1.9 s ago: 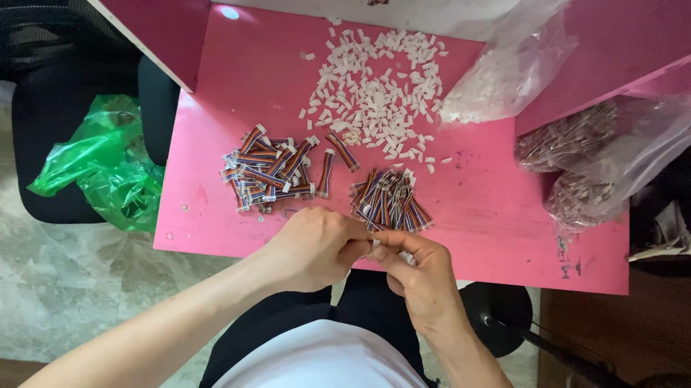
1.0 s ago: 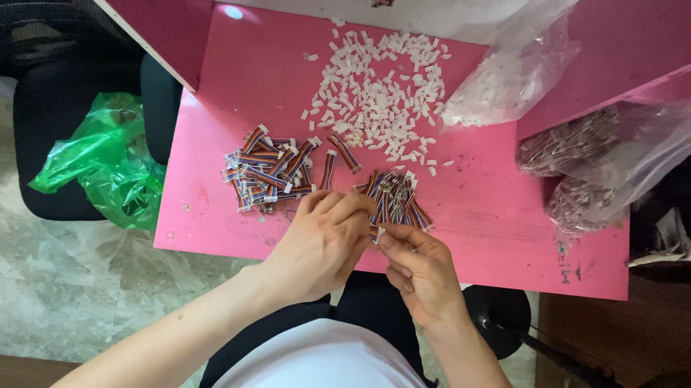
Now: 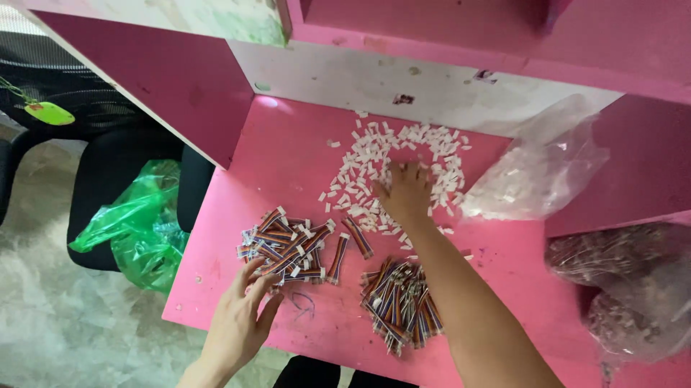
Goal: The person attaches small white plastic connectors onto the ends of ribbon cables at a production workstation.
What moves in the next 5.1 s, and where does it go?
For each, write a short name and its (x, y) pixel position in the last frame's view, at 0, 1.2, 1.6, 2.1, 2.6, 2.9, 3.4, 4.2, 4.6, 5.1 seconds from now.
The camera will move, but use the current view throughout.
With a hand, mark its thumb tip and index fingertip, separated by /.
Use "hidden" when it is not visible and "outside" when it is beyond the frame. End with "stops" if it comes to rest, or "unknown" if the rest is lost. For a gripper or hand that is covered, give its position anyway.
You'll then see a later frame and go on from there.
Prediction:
multicolored ribbon cable: hidden (364, 302) (358, 307) (340, 331) outside outside outside outside outside outside
handful of white plastic connectors: (406, 172) (411, 310) (393, 383) outside outside outside outside outside stops
left hand: (278, 299)/(277, 276) (349, 310)/(347, 312) (330, 319)/(333, 289) (330, 317)/(352, 316) outside outside (347, 384)/outside outside (345, 387)/outside (342, 384)/outside
right hand: (377, 180)/(395, 163) (383, 281)/(380, 287) (367, 338)/(353, 337) (346, 380)/outside (370, 363)/(356, 356) (366, 370)/(352, 364) (390, 358)/(361, 360) (376, 368)/(360, 359) (372, 366)/(353, 357) (375, 367)/(360, 365)

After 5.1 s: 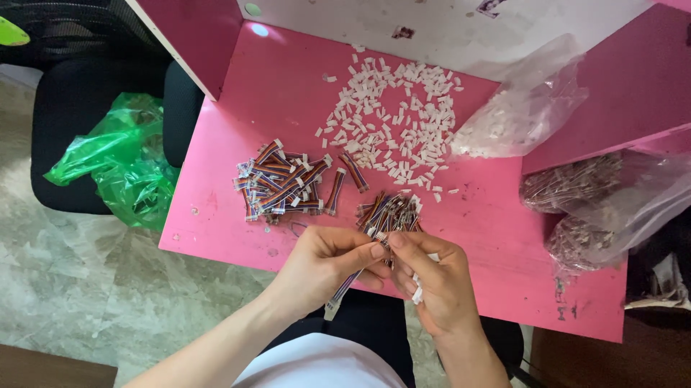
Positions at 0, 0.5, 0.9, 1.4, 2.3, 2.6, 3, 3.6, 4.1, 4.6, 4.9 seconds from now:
multicolored ribbon cable: (352, 276) (360, 264) (354, 278) (357, 263) (339, 263) (339, 264) (343, 259) (361, 241) (358, 240) (323, 167) (328, 167)
handful of white plastic connectors: (419, 285) (409, 284) (402, 264) (415, 276) (418, 278) (417, 279) (419, 277) (417, 254) (400, 256) (415, 266) (416, 263)
left hand: (376, 247)/(387, 257) (374, 246)/(384, 260) (373, 259)/(387, 267) (377, 258)/(381, 273) (370, 260)/(365, 274) (368, 262)/(362, 276) (368, 257)/(363, 265) (366, 249)/(359, 260) (352, 253)/(352, 259) (330, 203)/(329, 184) (358, 206)/(364, 187)
right hand: (401, 239)/(387, 241) (399, 231)/(382, 237) (397, 234)/(387, 228) (395, 251)/(377, 240) (398, 252)/(385, 246) (396, 253)/(384, 247) (395, 252)/(384, 244) (386, 247)/(382, 240) (369, 253)/(366, 246) (417, 230)/(394, 236) (415, 226)/(396, 226)

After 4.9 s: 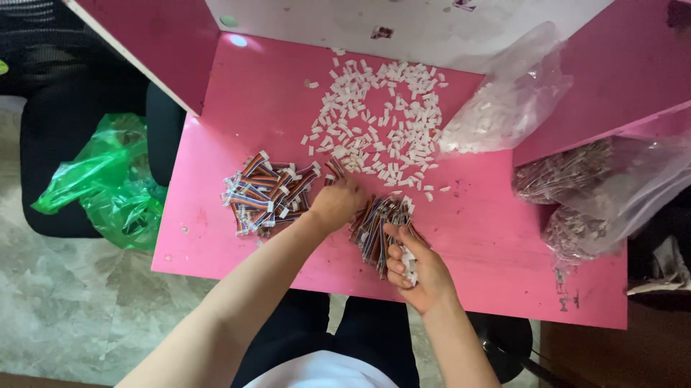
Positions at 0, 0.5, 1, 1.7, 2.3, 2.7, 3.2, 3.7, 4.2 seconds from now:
multicolored ribbon cable: (341, 172) (350, 201) (350, 211) (357, 269) (354, 255) (363, 264) (363, 272) (373, 274) (362, 274)
handful of white plastic connectors: (409, 266) (371, 232) (389, 249) (414, 259) (410, 248) (409, 260) (406, 270) (403, 281) (419, 279)
left hand: (351, 211)/(355, 191) (343, 223)/(359, 208) (359, 219)/(369, 220) (381, 246)/(390, 253) (369, 231)/(381, 235) (370, 257)/(381, 265) (378, 254)/(387, 261) (378, 265)/(384, 275) (370, 261)/(376, 271)
right hand: (406, 229)/(387, 230) (367, 201)/(358, 212) (358, 244)/(357, 252) (400, 223)/(380, 226) (414, 221)/(377, 206) (404, 231)/(389, 226) (401, 242)/(387, 236) (398, 257)/(378, 245) (405, 255)/(388, 247)

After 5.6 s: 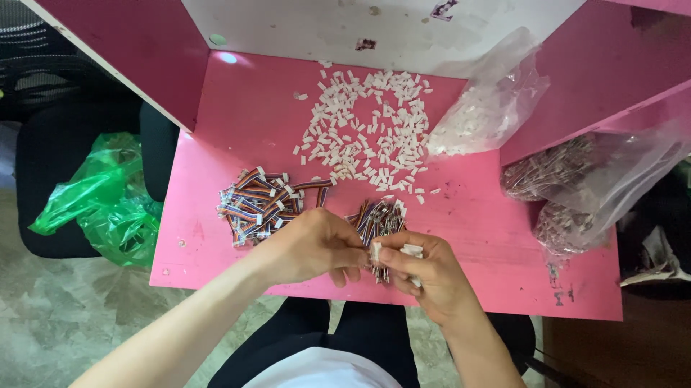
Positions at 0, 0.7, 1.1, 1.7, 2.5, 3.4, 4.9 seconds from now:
multicolored ribbon cable: (348, 254) (349, 248) (346, 252) (350, 252) (341, 256) (263, 151) (263, 151)
handful of white plastic connectors: (412, 254) (402, 252) (401, 251) (398, 255) (391, 263) (437, 258) (395, 271)
left hand: (364, 262)/(361, 269) (357, 254)/(352, 265) (355, 245)/(358, 250) (352, 246)/(350, 248) (347, 261)/(340, 265) (361, 255)/(345, 257) (382, 238)/(391, 239)
right hand: (386, 253)/(378, 247) (375, 251)/(370, 242) (376, 250)/(370, 242) (372, 255)/(367, 245) (364, 266)/(360, 255) (436, 228)/(420, 226) (371, 265)/(368, 277)

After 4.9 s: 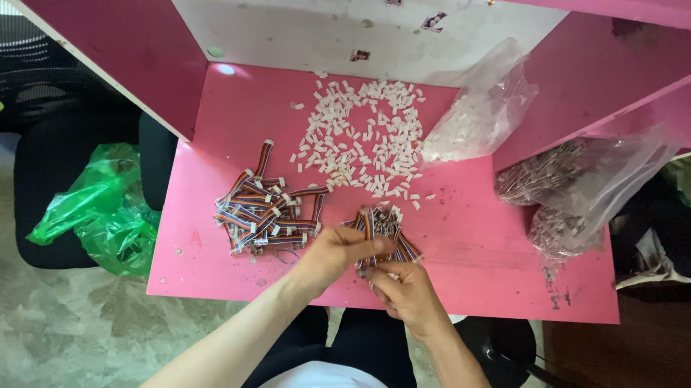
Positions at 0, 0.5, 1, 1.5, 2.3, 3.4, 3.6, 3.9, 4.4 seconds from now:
multicolored ribbon cable: (368, 237) (369, 282) (357, 270) (362, 279) (344, 284) stops
handful of white plastic connectors: (393, 278) (413, 277) (410, 277) (412, 286) (419, 292) (415, 284) (413, 276) (411, 276) (405, 276)
left hand: (379, 245)/(389, 246) (384, 276)/(395, 282) (371, 255)/(380, 263) (371, 278)/(383, 279) (363, 278)/(367, 286) (360, 281)/(358, 286) (359, 277)/(357, 283) stops
right hand: (370, 273)/(366, 285) (394, 243)/(379, 248) (400, 237)/(376, 246) (392, 261)/(378, 248) (394, 271)/(383, 266) (388, 273)/(377, 265) (384, 277)/(376, 269) (381, 276)/(375, 270) (376, 280)/(372, 274)

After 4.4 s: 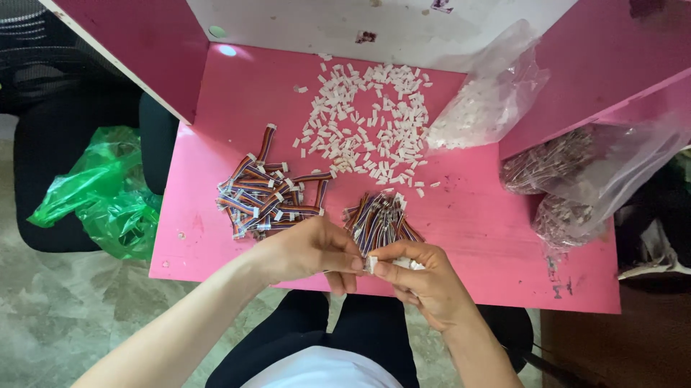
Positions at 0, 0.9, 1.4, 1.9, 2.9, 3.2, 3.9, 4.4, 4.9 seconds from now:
multicolored ribbon cable: (348, 266) (347, 257) (343, 252) (340, 257) (262, 167) stops
multicolored ribbon cable: hidden hidden hidden hidden hidden hidden (380, 237) (369, 246) (360, 240)
handful of white plastic connectors: (409, 264) (403, 266) (399, 263) (393, 265) hidden hidden (398, 291) (396, 274) hidden
left hand: (359, 266)/(360, 275) (349, 268)/(352, 272) (351, 264)/(350, 266) (345, 266)/(348, 263) (329, 232)/(327, 209) (354, 251)/(352, 240) (376, 242)/(385, 247) (371, 236)/(383, 236) (360, 215)/(378, 215)
right hand: (380, 268)/(376, 261) (374, 265)/(370, 257) (372, 262)/(367, 255) (365, 263)/(361, 257) (409, 256)/(415, 252) (407, 257)/(413, 259) (380, 256)/(371, 262) (369, 272)/(368, 277) (389, 261)/(370, 268)

